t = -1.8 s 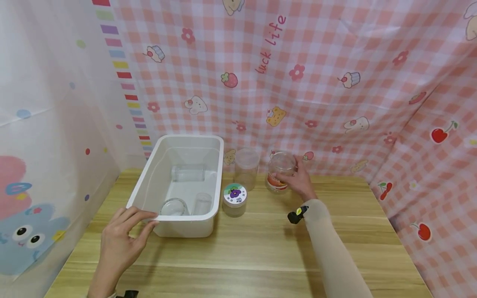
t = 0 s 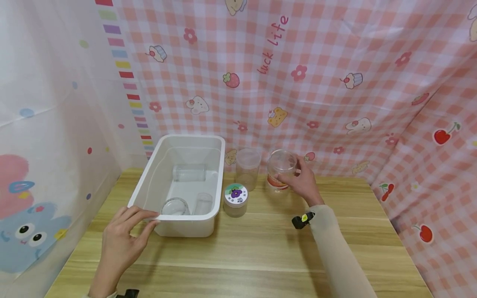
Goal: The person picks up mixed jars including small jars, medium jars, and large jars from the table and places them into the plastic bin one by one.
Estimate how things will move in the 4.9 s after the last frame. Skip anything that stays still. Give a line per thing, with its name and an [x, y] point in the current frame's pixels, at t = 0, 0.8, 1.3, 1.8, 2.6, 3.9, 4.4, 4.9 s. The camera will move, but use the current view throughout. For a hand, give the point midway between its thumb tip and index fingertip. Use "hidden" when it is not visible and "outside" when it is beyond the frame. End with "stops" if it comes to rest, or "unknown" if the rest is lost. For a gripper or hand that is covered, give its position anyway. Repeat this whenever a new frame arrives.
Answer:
large clear jar with orange label: [280, 170] [273, 165] [269, 163] [267, 158] [251, 150] [221, 147] [206, 152] [192, 164]
right hand: [279, 164] [272, 160] [268, 159] [263, 156] [248, 148] [221, 148] [206, 152] [194, 162]

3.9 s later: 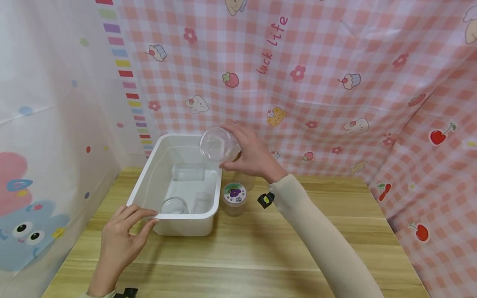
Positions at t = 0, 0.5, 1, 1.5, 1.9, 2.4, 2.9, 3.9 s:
large clear jar with orange label: [220, 147] [205, 151] [191, 163] [190, 189] stops
right hand: [220, 147] [205, 151] [194, 161] [201, 159] [211, 156] [228, 155] [240, 163] [245, 187]

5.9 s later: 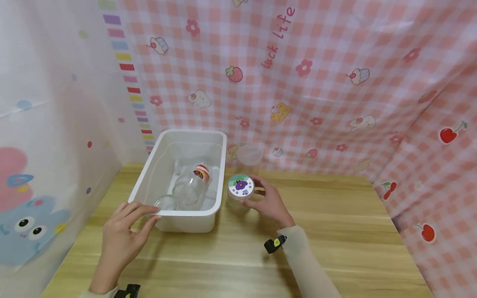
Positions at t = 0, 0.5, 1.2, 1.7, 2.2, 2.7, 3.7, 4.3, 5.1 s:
jar with grape-print lid: [240, 191] [242, 184] [242, 170] [236, 159] [223, 152] [212, 147] [200, 153] stops
right hand: [243, 187] [245, 181] [245, 169] [238, 158] [224, 151] [213, 145] [209, 144] [219, 141] [236, 141]

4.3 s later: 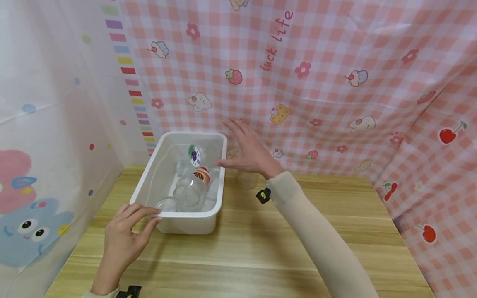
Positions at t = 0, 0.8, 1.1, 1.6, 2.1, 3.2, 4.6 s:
tall clear jar with frosted lid: [247, 175] [247, 175] [247, 175] [247, 175] [247, 175] [243, 164] hidden
right hand: [219, 143] [236, 143] [246, 145] [251, 148] [250, 153] [248, 155] [241, 145]

